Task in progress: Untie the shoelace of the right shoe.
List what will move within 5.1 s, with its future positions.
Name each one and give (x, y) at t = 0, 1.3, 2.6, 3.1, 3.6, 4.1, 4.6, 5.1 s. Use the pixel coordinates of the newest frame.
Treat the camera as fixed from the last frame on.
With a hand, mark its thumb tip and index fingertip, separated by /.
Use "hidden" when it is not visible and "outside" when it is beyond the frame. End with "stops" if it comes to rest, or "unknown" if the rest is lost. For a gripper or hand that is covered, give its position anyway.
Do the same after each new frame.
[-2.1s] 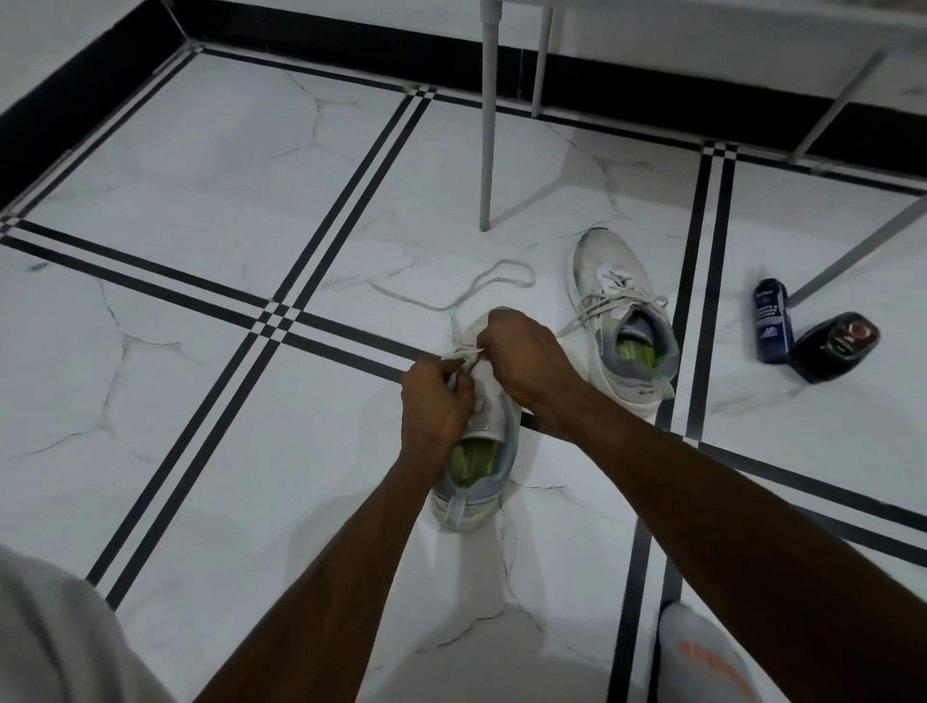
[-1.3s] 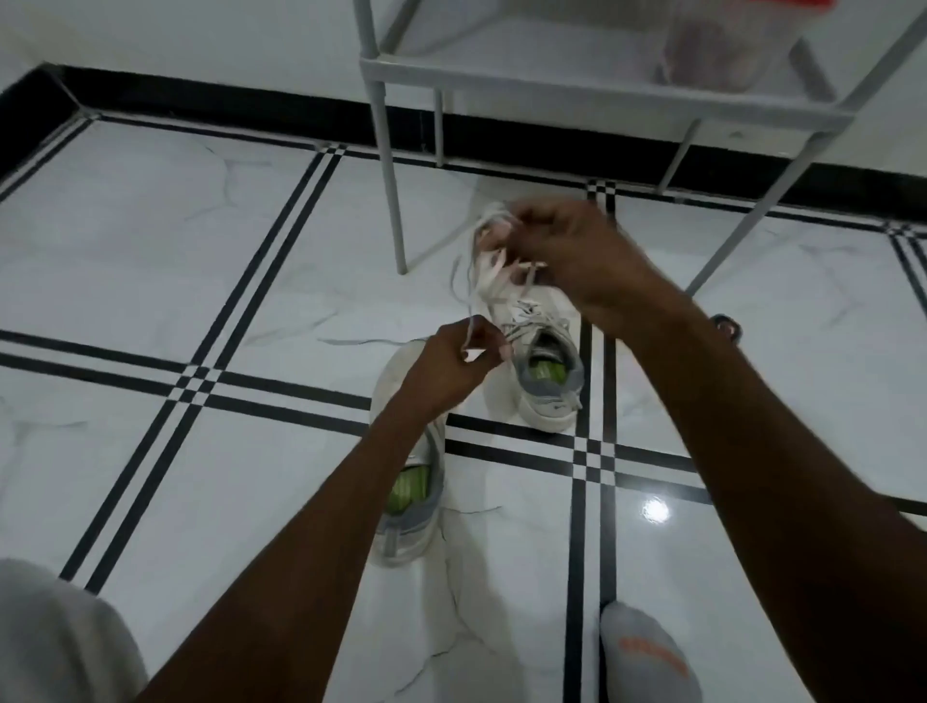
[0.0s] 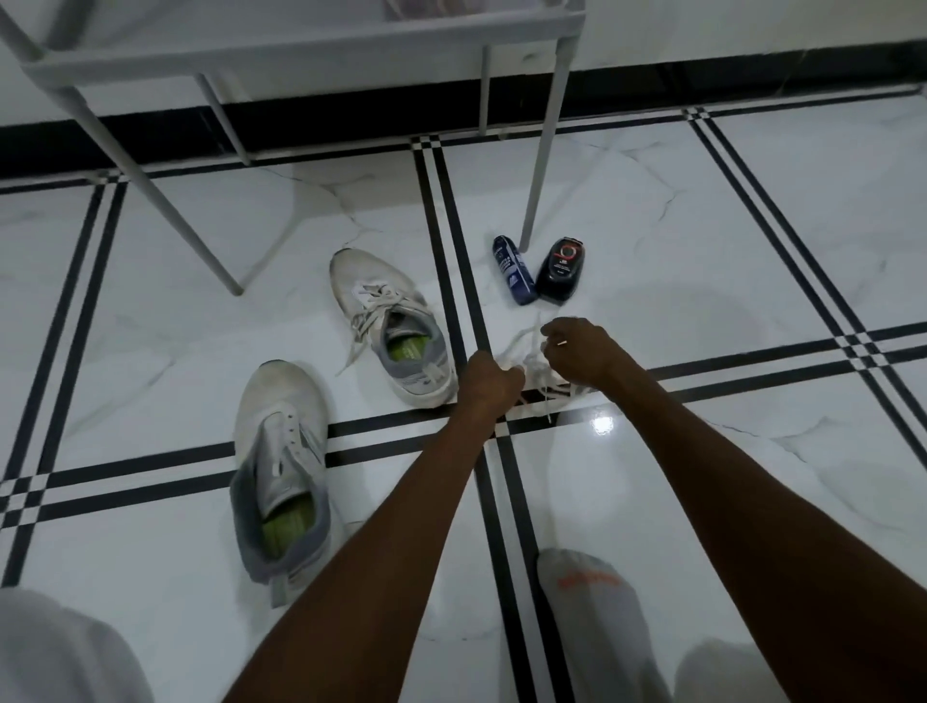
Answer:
white sneaker with green insole: (285, 471) (198, 431) (206, 452) stops
white sneaker with green insole: (391, 326) (378, 391) (373, 393) (378, 389) (379, 394) (379, 394) (376, 391) (384, 399)
white shoelace: (539, 370) (506, 385) stops
white shoelace: (372, 309) (372, 309) (374, 370) (375, 363) (370, 360) (374, 360) (372, 368) (396, 366)
left hand: (516, 368)/(500, 368) (273, 400)/(258, 356) (368, 386)/(351, 385) (344, 382)/(349, 385) (264, 348)/(280, 370) (306, 345)/(273, 334) (333, 390)/(305, 376) (391, 375)/(388, 364)
right hand: (548, 348)/(544, 336) (399, 406)/(395, 368) (375, 400)/(406, 381) (415, 388)/(419, 376) (431, 281)/(439, 319) (402, 365)/(438, 347) (416, 380)/(427, 371) (404, 374)/(406, 381)

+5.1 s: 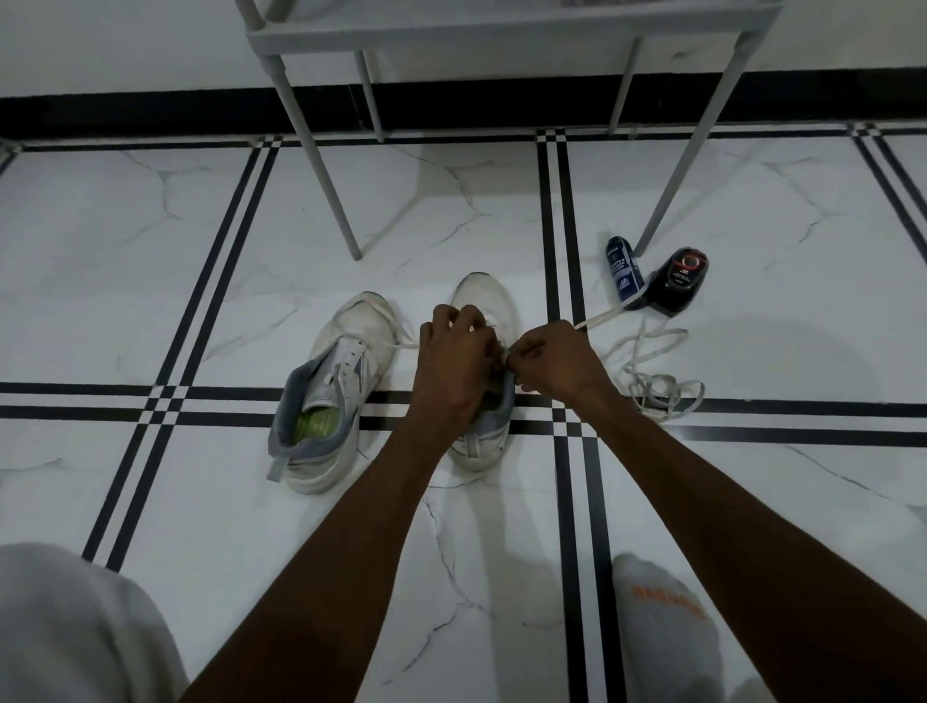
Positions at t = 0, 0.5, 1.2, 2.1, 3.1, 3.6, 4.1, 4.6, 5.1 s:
white shoelace: (500, 348) (493, 339) (481, 336) (470, 342) (468, 348) (465, 345) (470, 343) (472, 338) (459, 337)
left hand: (495, 355)/(493, 344) (492, 354)/(489, 346) (452, 318)/(455, 320) (451, 364)/(437, 357) (451, 371)/(446, 370) (445, 371)/(443, 372) (454, 364)/(443, 361) (439, 366)/(443, 349) (394, 319)/(386, 317)
right hand: (507, 356)/(508, 364) (505, 358)/(507, 363) (501, 351)/(514, 362) (507, 322)/(505, 330) (481, 347)/(482, 352) (484, 333)/(484, 326) (476, 367)/(495, 342) (509, 358)/(510, 362) (508, 352)/(511, 364)

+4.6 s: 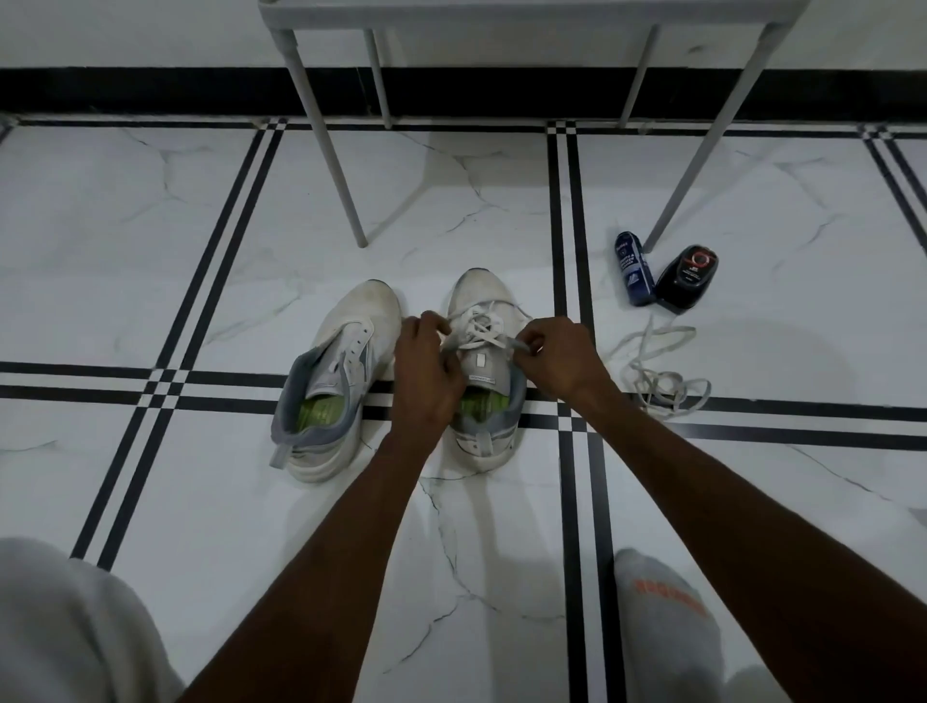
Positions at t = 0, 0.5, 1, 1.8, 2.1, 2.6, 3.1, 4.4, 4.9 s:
white sneaker with green insole: (485, 368) (485, 367) (480, 367) (480, 369) (482, 369) (485, 367) (481, 375) stops
white shoelace: (479, 329) (467, 328) (465, 327) (476, 324) (438, 328) (476, 335) (484, 336) (465, 335) (472, 334)
left hand: (446, 356)/(449, 339) (402, 307)/(393, 305) (407, 302)/(410, 304) (467, 333)/(460, 312) (382, 293)/(381, 295) (448, 343)/(445, 351) (446, 346)/(447, 354) (455, 353)/(446, 346) (456, 348)/(451, 349)
right hand: (517, 351)/(517, 355) (516, 344)/(518, 356) (507, 342)/(510, 350) (500, 342)/(506, 354) (503, 345)/(512, 354) (520, 354)/(524, 319) (526, 311)/(531, 296) (466, 351)/(495, 336) (496, 347)/(502, 342)

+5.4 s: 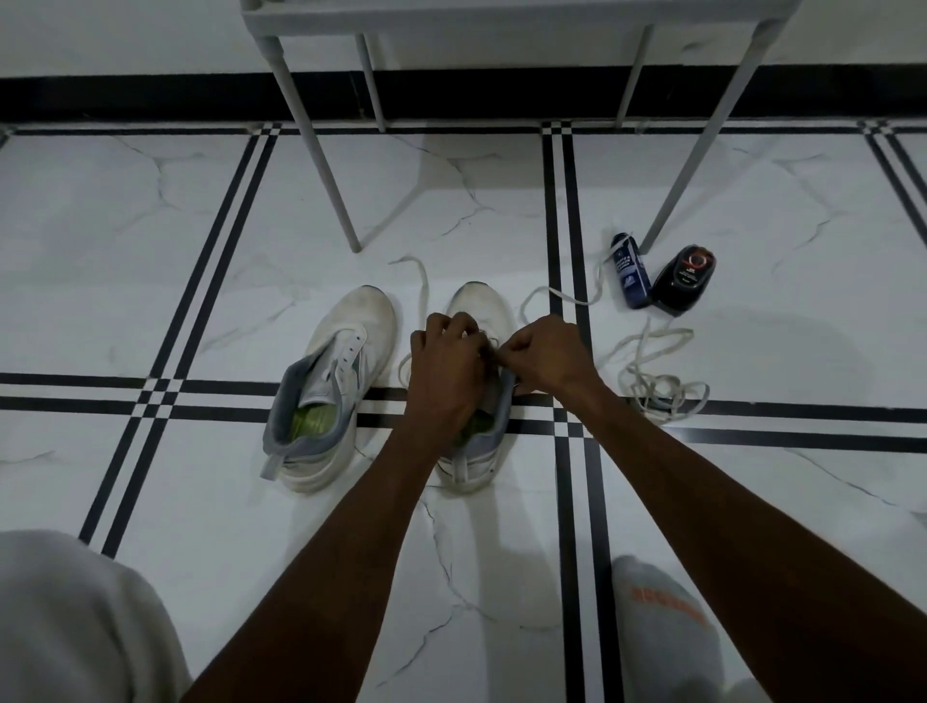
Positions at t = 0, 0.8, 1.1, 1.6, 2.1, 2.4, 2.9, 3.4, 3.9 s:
white shoelace: (490, 342) (445, 338) (493, 338) (497, 341) (481, 343) (479, 350) (459, 353) (471, 346) (488, 348)
left hand: (485, 354)/(487, 347) (377, 303)/(356, 290) (486, 348)/(491, 348) (490, 349)/(493, 348) (436, 339)/(432, 345) (481, 364)/(465, 364) (450, 356)/(448, 363) (445, 363)/(442, 373) (448, 364)/(444, 379)
right hand: (495, 348)/(502, 361) (513, 351)/(514, 359) (509, 350)/(510, 355) (505, 349)/(510, 354) (505, 359)/(508, 362) (493, 361)/(500, 365) (478, 363)/(476, 366) (497, 345)/(497, 337) (569, 285)/(579, 274)

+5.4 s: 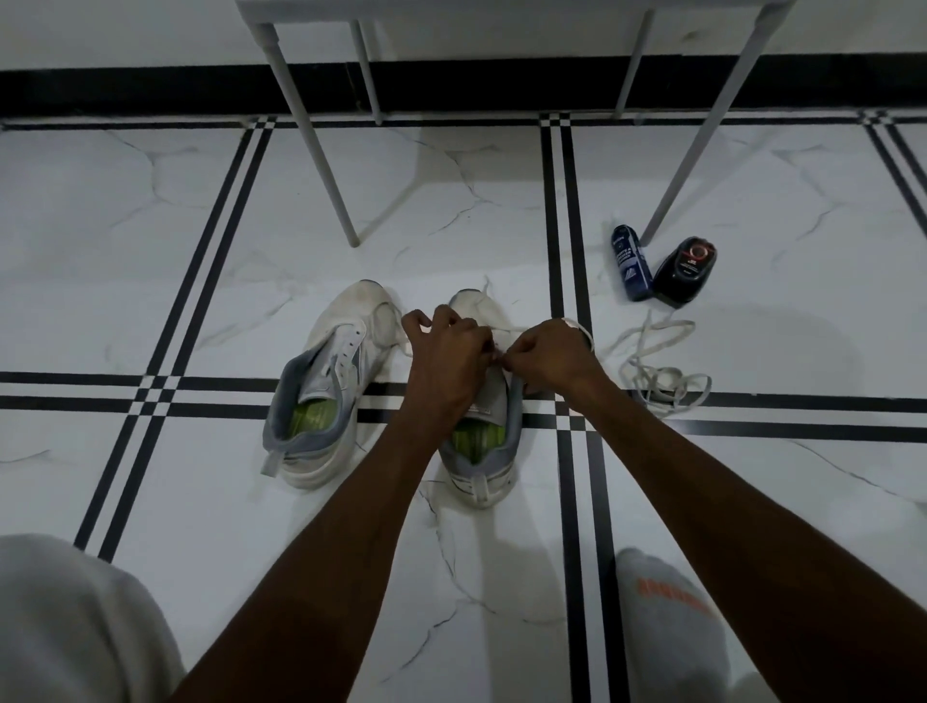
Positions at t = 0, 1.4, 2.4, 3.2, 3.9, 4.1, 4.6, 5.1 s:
white shoelace: (495, 333) (480, 339) (447, 331) (492, 333) (487, 336) (452, 345) (490, 343) (504, 342)
left hand: (484, 355)/(485, 358) (457, 313)/(434, 285) (453, 349)/(452, 357) (440, 357)/(440, 361) (443, 355)/(440, 369) (447, 357)/(445, 365) (441, 364)/(440, 370) (438, 368)/(437, 368)
right hand: (502, 356)/(512, 368) (507, 356)/(518, 366) (476, 349)/(470, 347) (613, 278)/(605, 276) (537, 282)/(561, 263) (470, 353)/(479, 356) (540, 314)/(570, 299) (544, 309)/(571, 311)

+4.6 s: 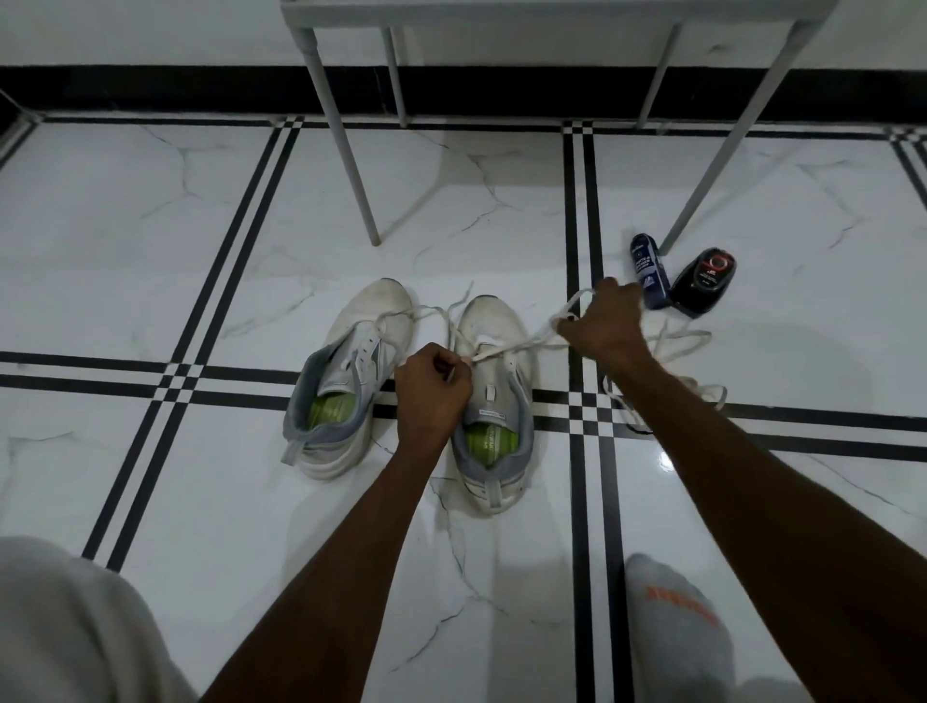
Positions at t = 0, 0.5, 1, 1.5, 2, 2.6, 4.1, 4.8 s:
white shoelace: (507, 345) (521, 344) (493, 348) (500, 352) (494, 337) (457, 340) (430, 329) (488, 350)
left hand: (458, 363)/(457, 369) (456, 367)/(455, 367) (455, 365)/(472, 339) (504, 356)/(492, 362) (502, 329)/(498, 328) (414, 308)/(401, 287) (492, 358)/(487, 360) (470, 345)/(472, 346)
right hand: (558, 318)/(588, 304) (562, 313)/(589, 317) (526, 366)/(527, 369) (519, 359)/(524, 372) (519, 359)/(529, 377) (526, 362)/(534, 374) (515, 363)/(528, 379) (515, 367)/(525, 378)

